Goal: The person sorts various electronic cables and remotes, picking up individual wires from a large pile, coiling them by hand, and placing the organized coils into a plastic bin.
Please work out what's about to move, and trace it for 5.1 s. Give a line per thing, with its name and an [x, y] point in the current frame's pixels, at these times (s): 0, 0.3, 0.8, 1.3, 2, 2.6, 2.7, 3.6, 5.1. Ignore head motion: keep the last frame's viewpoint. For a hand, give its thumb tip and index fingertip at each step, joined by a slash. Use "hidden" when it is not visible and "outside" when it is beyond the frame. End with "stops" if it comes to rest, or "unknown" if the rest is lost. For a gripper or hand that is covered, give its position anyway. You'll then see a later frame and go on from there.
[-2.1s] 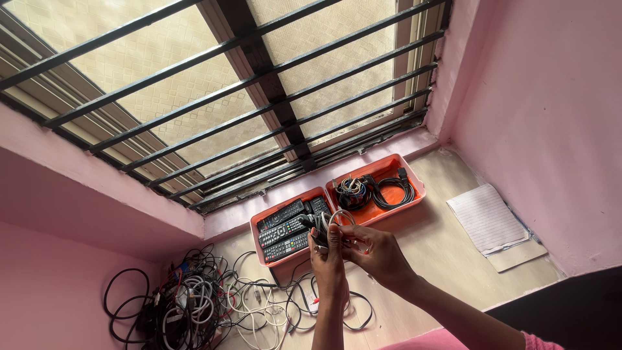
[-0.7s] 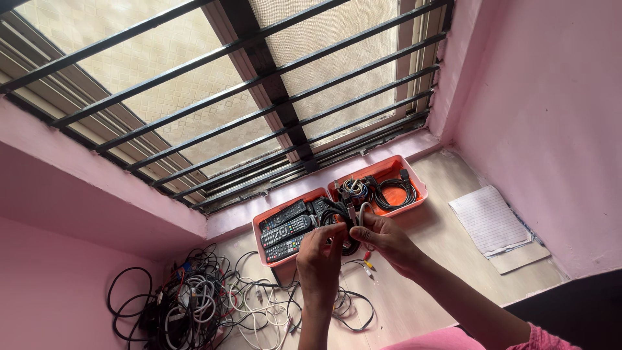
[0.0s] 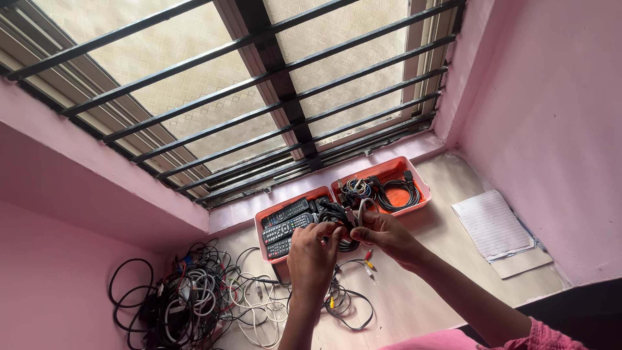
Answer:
coiled black and white cable bundle: [344, 220] [343, 220] [340, 222] [339, 218] [334, 223] [341, 233] [342, 233] [334, 227] [328, 223]
left hand: [343, 231]/[338, 230] [346, 233]/[340, 230] [339, 236]/[334, 235] [337, 229]/[332, 229] [326, 235]/[330, 241] [330, 240]/[335, 224] [329, 240]/[333, 223] [325, 234]/[332, 243] [320, 235]/[326, 240]
right hand: [354, 232]/[344, 229] [355, 230]/[344, 225] [349, 231]/[339, 227] [345, 229]/[336, 224] [345, 240]/[344, 233] [349, 221]/[347, 224] [350, 222]/[346, 225] [340, 230]/[345, 232] [339, 245]/[330, 224]

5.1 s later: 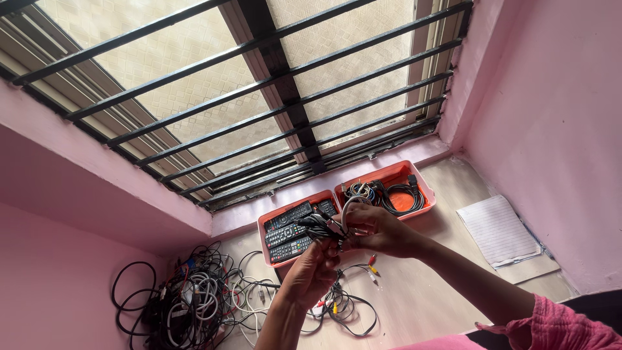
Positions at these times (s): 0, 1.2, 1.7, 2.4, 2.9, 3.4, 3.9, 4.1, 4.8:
coiled black and white cable bundle: [332, 226] [340, 249] [336, 222] [313, 260] [304, 245] [302, 246] [304, 242] [307, 243] [305, 251]
left hand: [325, 238]/[330, 243] [317, 254]/[339, 243] [308, 256]/[313, 242] [311, 249]/[310, 245] [308, 242]/[296, 234] [305, 235]/[289, 223] [308, 234]/[296, 220] [314, 234]/[304, 218] [315, 238]/[310, 231]
right hand: [343, 247]/[334, 226] [341, 230]/[334, 233] [334, 224]/[339, 216] [325, 258]/[318, 239] [317, 240]/[318, 244] [312, 240]/[309, 220] [314, 232]/[309, 218] [319, 229]/[314, 218] [327, 235]/[315, 229]

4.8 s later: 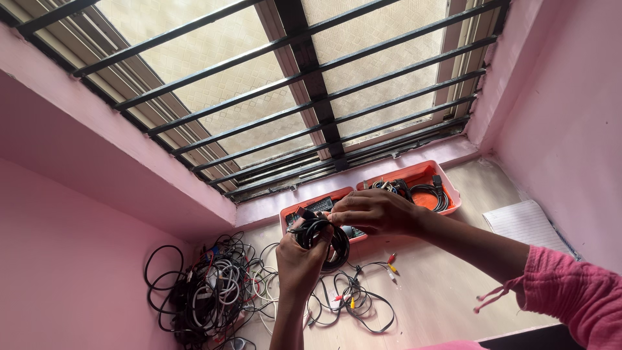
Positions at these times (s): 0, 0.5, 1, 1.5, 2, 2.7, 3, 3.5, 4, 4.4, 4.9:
coiled black and white cable bundle: [320, 240] [330, 236] [322, 237] [327, 215] [342, 207] [359, 174] [367, 167] [367, 165] [383, 166] [368, 167] [363, 175]
left hand: [331, 228]/[326, 221] [331, 234]/[333, 211] [329, 226]/[331, 217] [336, 209]/[330, 196] [347, 192]/[350, 189] [373, 162]/[368, 158] [382, 154]/[376, 144] [385, 155]/[378, 151] [386, 157]/[391, 139] [384, 153]/[373, 140] [373, 161]/[366, 150]
right hand: [342, 226]/[331, 219] [337, 217]/[341, 216] [345, 221]/[333, 217] [343, 202]/[349, 212] [361, 191]/[353, 184] [386, 166]/[387, 154] [390, 153]/[393, 150] [391, 159]/[386, 147] [395, 147]/[395, 155] [391, 157]/[392, 147] [401, 157]/[394, 164]

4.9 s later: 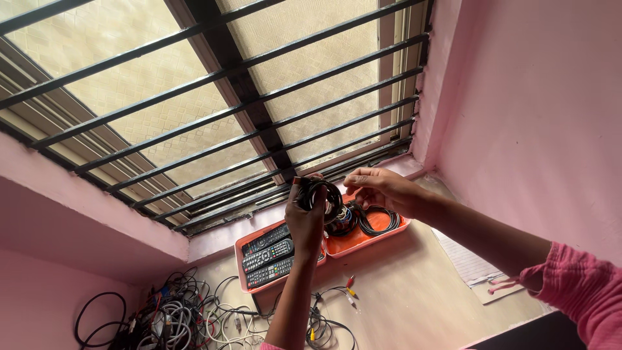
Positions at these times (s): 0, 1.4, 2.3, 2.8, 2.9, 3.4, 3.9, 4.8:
coiled black and white cable bundle: [320, 198] [374, 216] stops
black RCA cable with colored plugs: [322, 331] [322, 331] [322, 331] [315, 319] [308, 322] [303, 242] [320, 261] [356, 239]
left hand: [324, 186]/[317, 175] [278, 247]/[277, 240] [298, 337]/[273, 343] [296, 313]/[298, 317] [307, 298]/[307, 304] [254, 286]/[251, 299] [276, 280]/[278, 287] [203, 264]/[208, 287]
right hand: [352, 180]/[346, 187] [404, 172]/[409, 162] [350, 288]/[346, 288] [324, 311]/[313, 290] [314, 301]/[301, 276] [363, 204]/[359, 207] [379, 224]/[374, 205] [468, 170]/[474, 166]

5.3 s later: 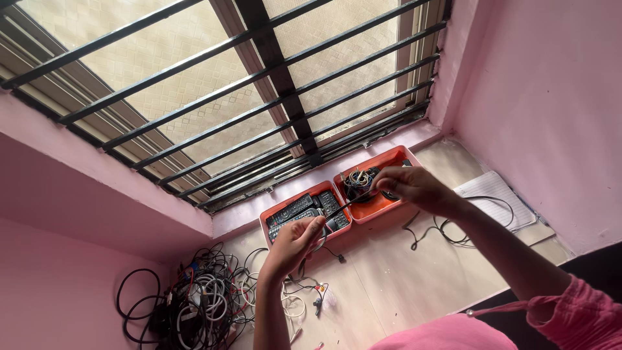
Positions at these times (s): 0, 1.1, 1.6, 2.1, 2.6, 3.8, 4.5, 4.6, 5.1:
black RCA cable with colored plugs: [374, 194] [375, 200] [361, 175] [327, 226] [326, 197] [294, 194] [279, 192] [254, 194] [307, 190]
left hand: [320, 221]/[316, 244] [330, 220]/[329, 243] [298, 211]/[301, 237] [291, 170]/[303, 171] [270, 156]/[294, 172] [284, 170]/[300, 189] [235, 177]/[246, 214] [211, 184]/[224, 218] [312, 190]/[318, 209]
right hand: [381, 184]/[374, 189] [374, 193]/[364, 167] [369, 164]/[368, 174] [340, 238]/[336, 227] [336, 213]/[331, 211] [330, 219]/[331, 212] [345, 196]/[340, 196] [357, 188]/[350, 185] [354, 187]/[342, 178]

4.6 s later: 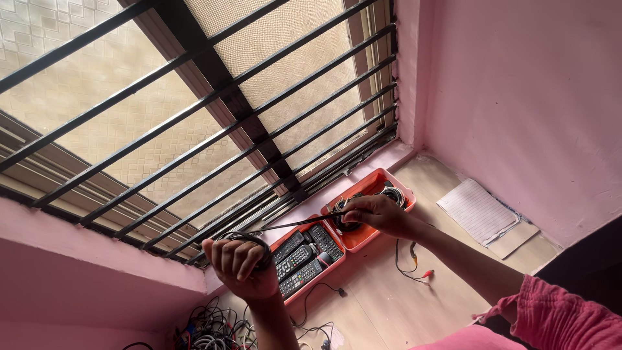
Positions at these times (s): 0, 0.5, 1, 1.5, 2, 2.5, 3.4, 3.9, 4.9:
black RCA cable with colored plugs: [248, 241] [299, 229] [268, 231] [293, 238] [297, 235] [255, 246] [259, 237] [280, 230] [259, 237]
left hand: [205, 238]/[222, 271] [305, 227]/[315, 243] [222, 233]/[246, 255] [302, 232]/[312, 242] [263, 233]/[276, 259] [263, 234]/[264, 207] [211, 246]/[212, 247] [308, 225]/[290, 187] [267, 213]/[241, 195]
right hand: [349, 217]/[342, 214] [344, 218]/[331, 212] [347, 223]/[338, 221] [354, 223]/[346, 216] [349, 210]/[339, 205] [370, 222]/[359, 220] [355, 200]/[346, 195] [363, 242]/[346, 240] [372, 221]/[357, 222]

